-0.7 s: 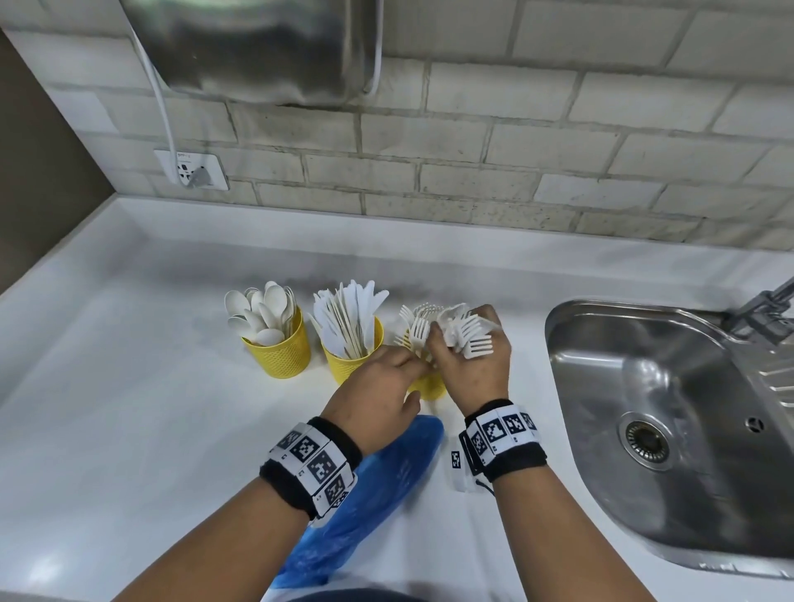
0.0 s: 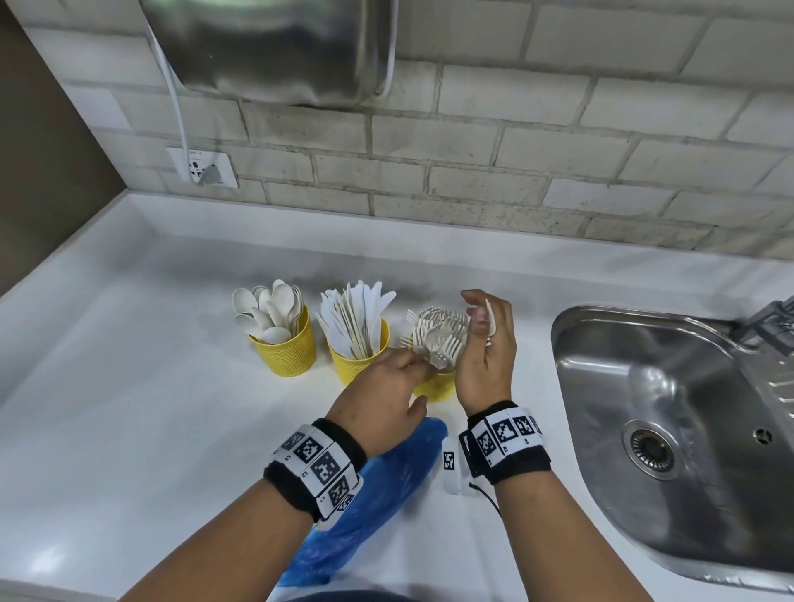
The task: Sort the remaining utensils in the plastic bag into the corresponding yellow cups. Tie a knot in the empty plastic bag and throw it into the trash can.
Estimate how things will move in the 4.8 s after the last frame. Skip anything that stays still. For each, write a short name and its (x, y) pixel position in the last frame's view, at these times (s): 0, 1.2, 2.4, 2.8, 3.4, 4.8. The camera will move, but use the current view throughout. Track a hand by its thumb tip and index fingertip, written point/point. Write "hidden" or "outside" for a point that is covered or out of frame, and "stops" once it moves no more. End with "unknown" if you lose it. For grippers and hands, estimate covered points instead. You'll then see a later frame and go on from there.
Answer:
blue plastic bag: (375, 496) (375, 496) (375, 496) (355, 498) (375, 418) outside
left hand: (424, 394)/(437, 366) (422, 398)/(436, 365) (356, 355)/(371, 348) (380, 451)/(369, 400) (358, 406)/(359, 382) (284, 394)/(305, 381)
right hand: (485, 307)/(463, 293) (468, 341)/(489, 291) (419, 356)/(436, 294) (411, 359)/(422, 297) (420, 402)/(401, 384) (313, 412)/(294, 355)

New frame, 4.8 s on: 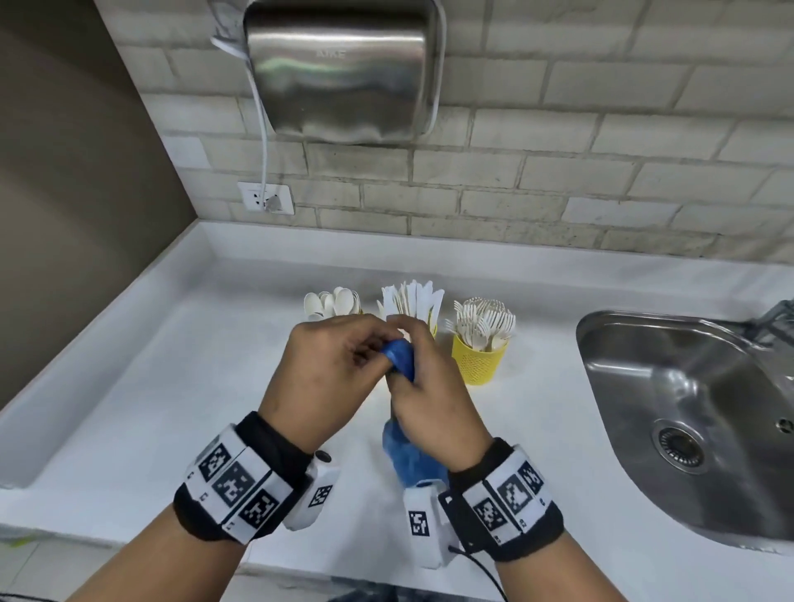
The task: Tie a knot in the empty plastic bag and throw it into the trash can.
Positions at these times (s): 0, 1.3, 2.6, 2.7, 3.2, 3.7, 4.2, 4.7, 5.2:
blue plastic bag: (402, 428) (125, 482) outside outside hidden outside (31, 516) outside (87, 535)
left hand: (381, 354)/(401, 341) (240, 350)/(253, 347) (183, 327)/(210, 314) (178, 325)/(207, 310) (219, 412)/(240, 436) (220, 443)/(229, 461) (242, 391)/(264, 389) (238, 409)/(269, 425) (251, 465)/(248, 494)
right hand: (398, 375)/(382, 329) (271, 454)/(276, 469) (218, 447)/(227, 449) (226, 454)/(232, 460) (240, 374)/(227, 384) (264, 389)/(238, 388) (250, 433)/(255, 453) (233, 373)/(241, 394) (242, 406)/(260, 447)

